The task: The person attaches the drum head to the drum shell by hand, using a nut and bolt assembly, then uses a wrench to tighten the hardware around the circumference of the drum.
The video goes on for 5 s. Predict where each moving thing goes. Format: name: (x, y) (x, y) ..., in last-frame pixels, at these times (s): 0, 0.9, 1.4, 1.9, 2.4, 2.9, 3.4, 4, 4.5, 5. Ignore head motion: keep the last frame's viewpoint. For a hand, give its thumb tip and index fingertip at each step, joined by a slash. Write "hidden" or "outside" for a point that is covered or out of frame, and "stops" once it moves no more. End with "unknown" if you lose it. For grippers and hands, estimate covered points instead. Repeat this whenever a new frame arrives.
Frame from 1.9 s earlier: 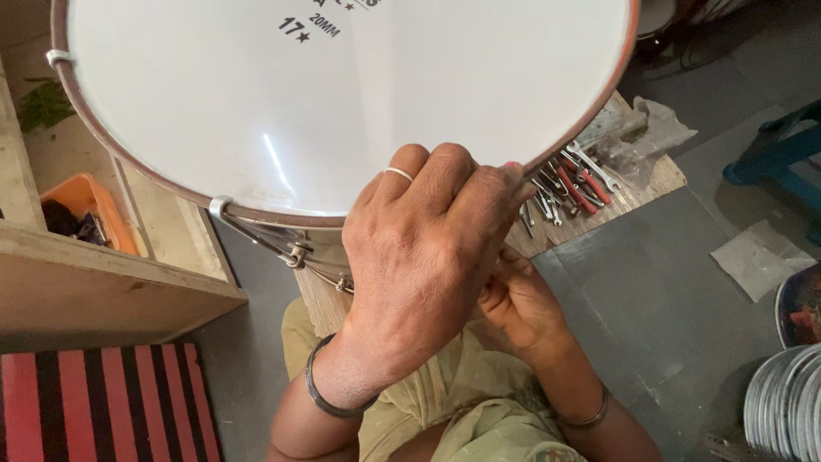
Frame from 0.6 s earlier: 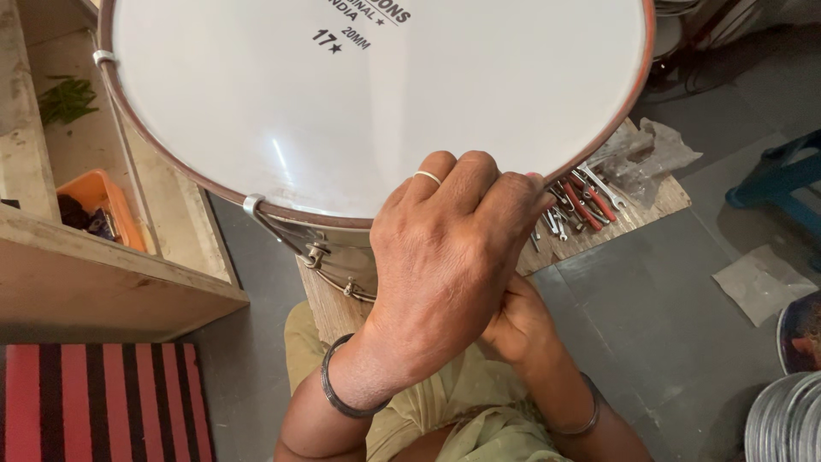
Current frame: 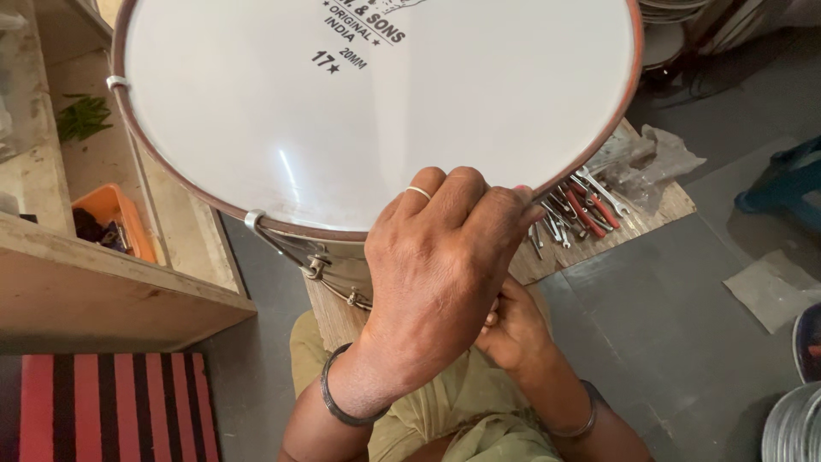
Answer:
steel drum with white head: (378, 128) (374, 124) (374, 123) (372, 125) (373, 126) (379, 126) (376, 126) (378, 129) (389, 127) (414, 128)
left hand: (533, 214)/(512, 207) (530, 220)/(509, 212) (529, 221)/(503, 213) (527, 223)/(507, 208) (526, 224)/(509, 212) (526, 222)/(502, 216) (526, 223)/(511, 208) (528, 224)/(511, 211) (539, 223)/(516, 220) (563, 216)/(537, 192)
right hand: (486, 265)/(491, 282) (483, 269)/(485, 290) (506, 258)/(518, 263) (479, 282)/(503, 268) (510, 230)/(536, 225) (529, 218)/(558, 222) (501, 256)/(532, 250) (494, 250)/(516, 238) (503, 240)/(530, 236) (496, 266)/(530, 249)

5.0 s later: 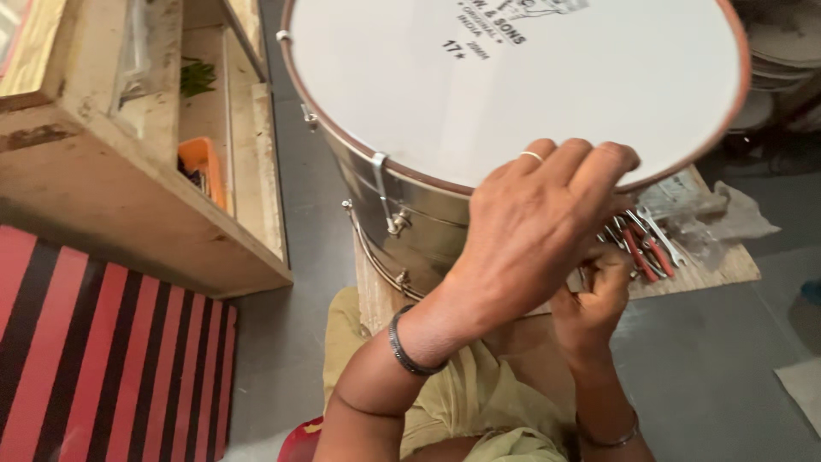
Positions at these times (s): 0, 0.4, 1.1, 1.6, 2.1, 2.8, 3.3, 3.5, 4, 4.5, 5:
steel drum with white head: (507, 115) (512, 124) (510, 124) (493, 125) (497, 128) (503, 129) (497, 119) (488, 125) (468, 119) (513, 118) (506, 102)
left hand: (633, 198)/(613, 172) (627, 208)/(618, 186) (637, 204)/(616, 192) (446, 285)/(407, 252) (484, 333)/(430, 276) (486, 331)/(423, 269) (389, 250)/(339, 202) (351, 237)/(328, 191) (318, 186)/(334, 179) (403, 195)/(372, 152) (543, 203)/(520, 167)
right hand: (546, 264)/(582, 254) (552, 272)/(600, 259) (552, 275)/(576, 258) (687, 194)/(674, 180) (672, 161)/(648, 188) (667, 175)/(643, 202) (572, 254)/(552, 283) (528, 279)/(510, 302) (470, 272)/(459, 284) (571, 322)/(575, 319) (596, 239)/(595, 238)

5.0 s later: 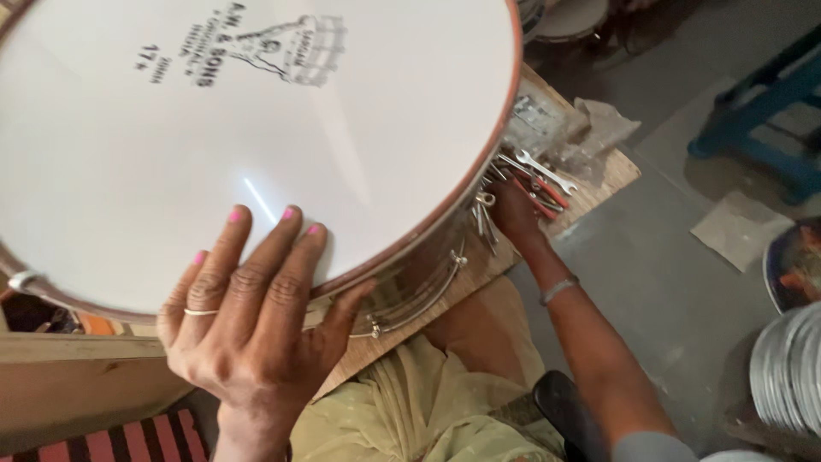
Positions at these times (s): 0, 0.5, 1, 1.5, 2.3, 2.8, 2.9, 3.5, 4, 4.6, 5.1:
steel drum with white head: (263, 167) (272, 155) (271, 184) (285, 188) stops
metal hook bolt: hidden hidden hidden (213, 124) (133, 128) (236, 339) (253, 335) (341, 329) (350, 305) (317, 338) (304, 375)
left hand: (356, 264)/(311, 236) (367, 273)/(326, 246) (365, 286)/(322, 261) (240, 166)/(195, 55) (74, 159)/(131, 129) (280, 361)/(244, 339) (281, 377)/(263, 344) (200, 383)/(189, 348) (189, 350)/(185, 327) (291, 342)/(265, 305) (324, 310)/(308, 289)
right hand: (491, 201)/(491, 199) (465, 193)/(465, 180) (667, 145)/(669, 135) (382, 113)/(384, 87) (320, 169)/(331, 153) (299, 254)/(272, 234) (285, 312)/(252, 279) (351, 328)/(343, 313) (361, 301)/(352, 286) (349, 302)/(345, 280) (403, 317)/(402, 299)

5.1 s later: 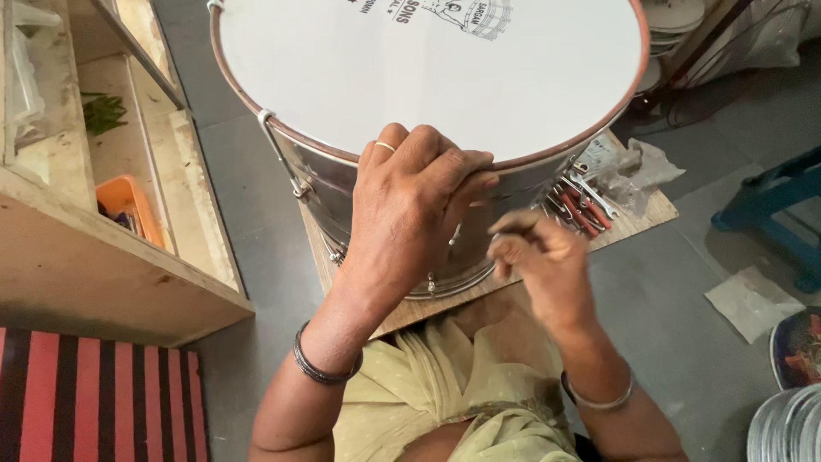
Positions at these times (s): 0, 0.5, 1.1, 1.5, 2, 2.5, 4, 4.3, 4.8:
right hand: (501, 241)/(502, 228) (457, 263)/(445, 256) (462, 249)/(451, 253) (464, 253)/(455, 259) (470, 252)/(462, 262) (472, 260)/(451, 250) (469, 254)/(468, 278) (469, 250)/(469, 280) (452, 262)/(459, 278)

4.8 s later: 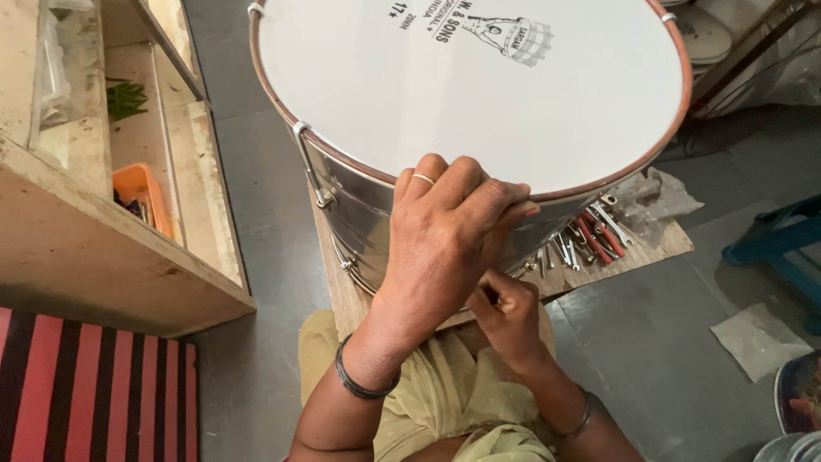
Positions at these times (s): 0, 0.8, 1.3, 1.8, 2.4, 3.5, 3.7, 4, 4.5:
steel drum with white head: (468, 135) (469, 132) (472, 134) (472, 131) (476, 134) (464, 117) (465, 115) (481, 113) (539, 103)
left hand: (530, 209)/(517, 196) (525, 209)/(514, 193) (525, 209)/(514, 191) (528, 204)/(515, 188) (533, 206)/(520, 193) (443, 318)/(375, 261) (458, 325)/(387, 263) (422, 312)/(355, 255) (335, 263)/(300, 216)
right hand: (471, 279)/(476, 296) (490, 263)/(499, 279) (473, 270)/(488, 281) (470, 268)/(484, 267) (476, 267)/(483, 254) (630, 160)/(655, 106) (626, 159)/(646, 116) (589, 185)/(615, 143) (538, 231)/(573, 198)

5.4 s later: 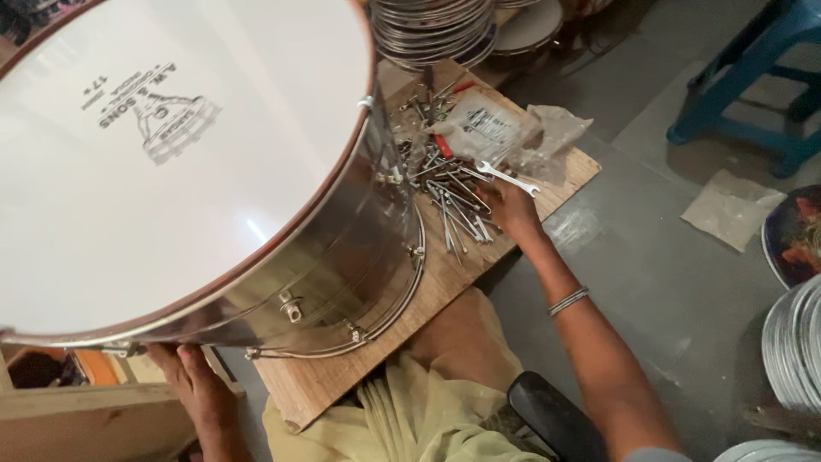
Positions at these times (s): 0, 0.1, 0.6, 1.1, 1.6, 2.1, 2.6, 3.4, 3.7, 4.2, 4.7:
steel drum with white head: (205, 180) (199, 185) (163, 218) (163, 218) (163, 218) (163, 218) (163, 218) (163, 218) (163, 218) (170, 221) (157, 225)
metal hook bolt: hidden hidden hidden (499, 167) (286, 26) (105, 165) (111, 167) (125, 177) (85, 170) (285, 274) (297, 273)
left hand: (181, 350)/(138, 324) (181, 355)/(137, 326) (153, 365)/(110, 336) outside (118, 197)/(89, 130) (111, 177)/(139, 156) (104, 186)/(120, 153) (157, 190)/(175, 182) (151, 205)/(136, 187) (268, 323)/(221, 242) (230, 299)/(217, 245)
right hand: (482, 192)/(485, 188) (479, 211)/(476, 206) (471, 231)/(476, 227) (517, 141)/(522, 139) (343, 52)/(296, 26) (216, 196)/(215, 173) (231, 203)/(229, 190) (121, 181)/(121, 164) (58, 183)/(74, 173) (292, 262)/(289, 248) (300, 269)/(299, 263)

